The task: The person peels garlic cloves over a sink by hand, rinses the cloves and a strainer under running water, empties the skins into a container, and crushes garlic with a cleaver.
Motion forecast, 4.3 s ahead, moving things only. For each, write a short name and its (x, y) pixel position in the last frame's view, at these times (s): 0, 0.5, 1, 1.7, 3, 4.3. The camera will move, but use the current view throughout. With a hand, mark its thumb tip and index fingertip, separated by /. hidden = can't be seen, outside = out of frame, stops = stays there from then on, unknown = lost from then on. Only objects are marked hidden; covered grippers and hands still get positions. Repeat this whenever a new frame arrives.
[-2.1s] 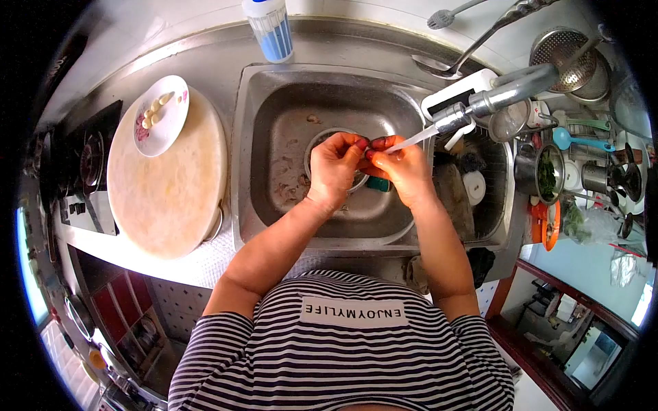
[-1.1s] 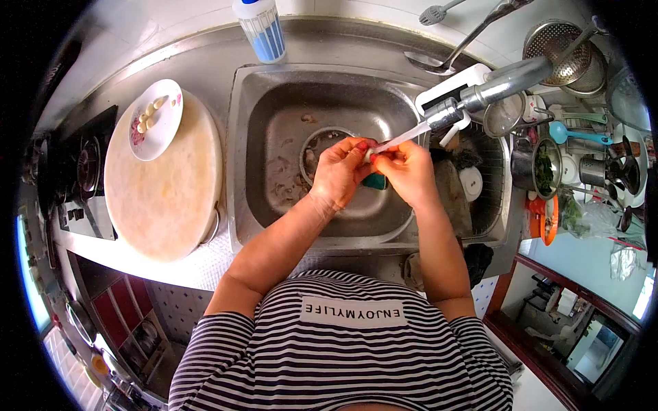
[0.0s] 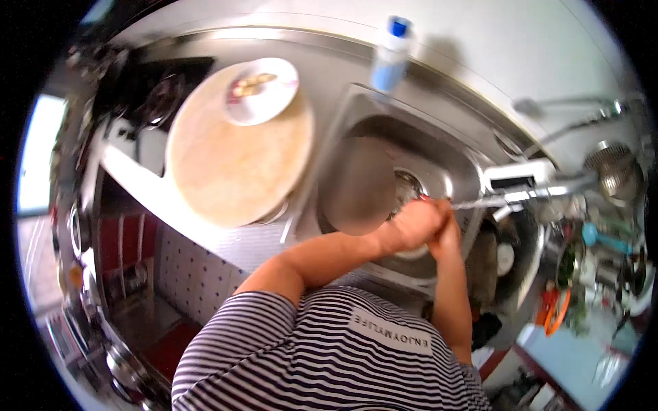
white faucet lever: (504, 213) (504, 213) (504, 213) (504, 213) (515, 203) (515, 205)
left hand: (432, 223)/(439, 207) (378, 189)/(382, 181) (273, 106)/(272, 94) (371, 205)/(376, 193) (395, 213)/(403, 203) (420, 235)/(429, 215)
right hand: (447, 203)/(429, 198) (402, 203)/(402, 208) (410, 178)/(405, 183) (390, 205)/(391, 195) (515, 213)/(505, 217) (429, 232)/(435, 219)

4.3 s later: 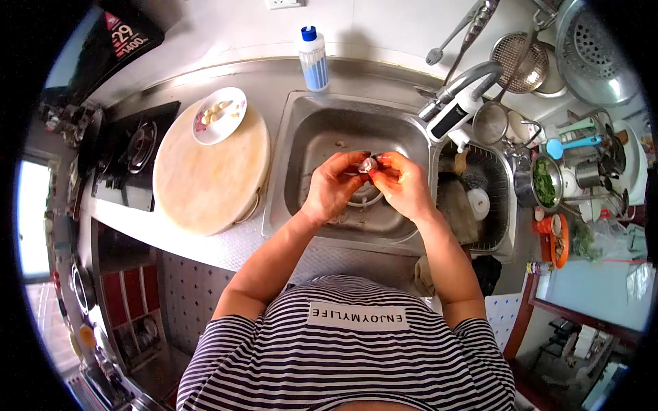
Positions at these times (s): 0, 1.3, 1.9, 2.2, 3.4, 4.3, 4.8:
large metal cleaver: (455, 209) (455, 209) (455, 209) (457, 213) (303, 206) (330, 212) (318, 202)
purplish garlic clove: (368, 165) (345, 168) (345, 158) (353, 169) (337, 169) (343, 175) (340, 167)
left hand: (366, 179)/(367, 159) (343, 177)/(344, 159) (338, 164)/(344, 148) (350, 173)/(357, 162) (322, 172)/(337, 170) (332, 186)/(344, 178) (330, 169)/(340, 165)
right hand: (373, 174)/(375, 163) (356, 172)/(361, 171) (383, 198)/(390, 201) (445, 254)/(459, 245) (366, 231)/(361, 194) (394, 221)/(384, 194) (383, 227)/(377, 194)

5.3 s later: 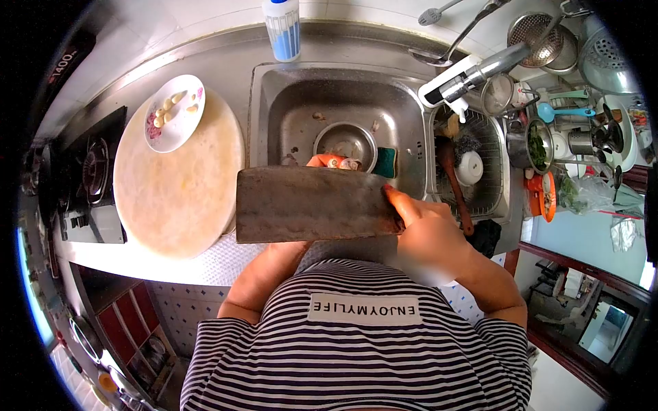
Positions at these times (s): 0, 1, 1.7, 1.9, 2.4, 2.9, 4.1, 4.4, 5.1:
large metal cleaver: (314, 204) (392, 142) (433, 164) (426, 166) (418, 159) (409, 162) (390, 146) (342, 162) (323, 183)
pale garlic clove: hidden hidden hidden hidden hidden hidden (353, 135) (359, 140) (360, 152)
left hand: (329, 166)/(345, 167) (334, 170)/(338, 152) (318, 154)/(323, 157) (350, 153)/(348, 148) (350, 140)/(354, 124) (343, 149)/(350, 143) (351, 135)/(351, 131) (340, 140)/(350, 134) (327, 161)/(348, 150)
right hand: (400, 224)/(392, 192) (434, 195)/(439, 180) (454, 215)/(464, 201) (452, 215)/(464, 200) (445, 207)/(455, 193) (438, 208)/(447, 192) (420, 199)/(429, 183) (400, 213)/(406, 180) (395, 219)/(402, 186)

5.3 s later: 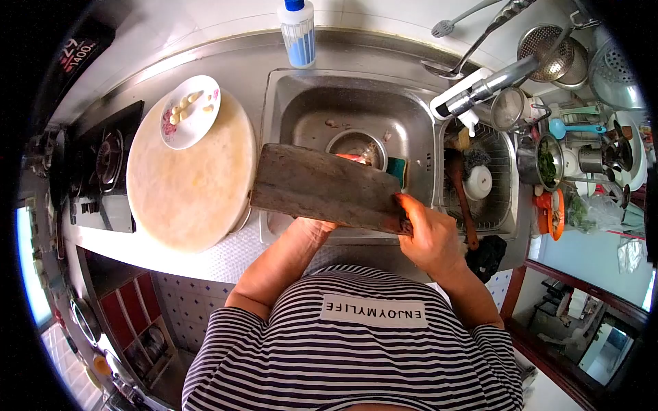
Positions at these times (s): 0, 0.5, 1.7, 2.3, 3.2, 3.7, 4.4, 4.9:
large metal cleaver: (326, 189) (391, 149) (315, 108) (369, 91) (311, 189) (318, 192) (321, 194) (332, 179)
purplish garlic clove: hidden (349, 166) (346, 190) hidden hidden hidden hidden hidden
left hand: (335, 170)/(353, 159) (358, 169)/(359, 160) (345, 176)/(358, 159) (350, 169)/(357, 166) (335, 166)/(345, 158) (334, 169)/(345, 162) (334, 168)/(348, 165) (341, 175)/(348, 166)
right hand: (395, 227)/(403, 196) (432, 200)/(439, 183) (360, 175)/(376, 129) (371, 178)/(384, 148) (391, 218)/(384, 185) (393, 213)/(388, 183) (403, 217)/(391, 186) (408, 209)/(400, 182)

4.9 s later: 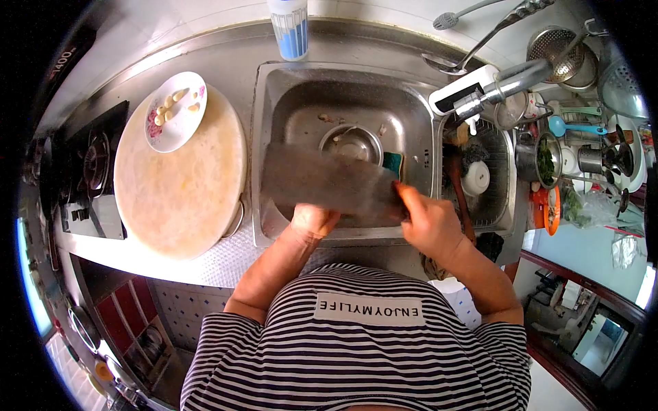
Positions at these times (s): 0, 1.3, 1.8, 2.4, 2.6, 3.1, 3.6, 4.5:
large metal cleaver: (329, 183) (463, 174) stops
purplish garlic clove: hidden (342, 182) (341, 185) (339, 185) (327, 177) (333, 180) (336, 180) (344, 187)
pale garlic clove: hidden (377, 179) (373, 178) (372, 178) (364, 172) (365, 172) (365, 173) (369, 179)
left hand: (339, 180)/(345, 169) (373, 186)/(374, 168) (373, 189)/(373, 175) (370, 187)/(372, 174) (355, 174)/(363, 162) (366, 184)/(368, 167) (366, 181)/(366, 166) (367, 191)/(372, 175)
right hand: (409, 214)/(401, 187) (438, 194)/(443, 185) (386, 183)/(393, 178) (383, 181)/(392, 177) (394, 173)/(402, 174) (380, 171)/(388, 167) (381, 176)/(384, 170) (377, 185)/(380, 184)

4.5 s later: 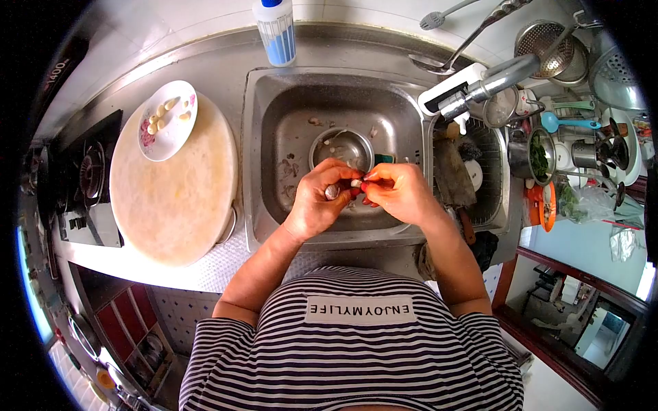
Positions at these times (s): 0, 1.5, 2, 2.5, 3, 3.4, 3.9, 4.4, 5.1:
purplish garlic clove: (332, 191) (323, 185) (323, 184) (329, 191) (332, 190) (311, 179) (325, 189) (333, 189) (311, 175)
pale garlic clove: (357, 183) (354, 176) (347, 173) (350, 182) (352, 179) (341, 169) (347, 179) (350, 176) (343, 168)
left hand: (355, 195)/(359, 178) (354, 187)/(355, 174) (349, 184)/(350, 166) (349, 193)/(351, 178) (350, 189)/(352, 173) (340, 179)/(342, 162) (346, 190)/(350, 175) (346, 189)/(353, 170) (339, 175)/(341, 159)
right hand: (365, 188)/(368, 187) (366, 178)/(372, 177) (360, 178)/(363, 171) (362, 186)/(363, 183) (362, 184)/(368, 180) (370, 177)/(376, 177) (358, 184)/(363, 178) (361, 179)/(365, 177) (369, 170)/(369, 165)

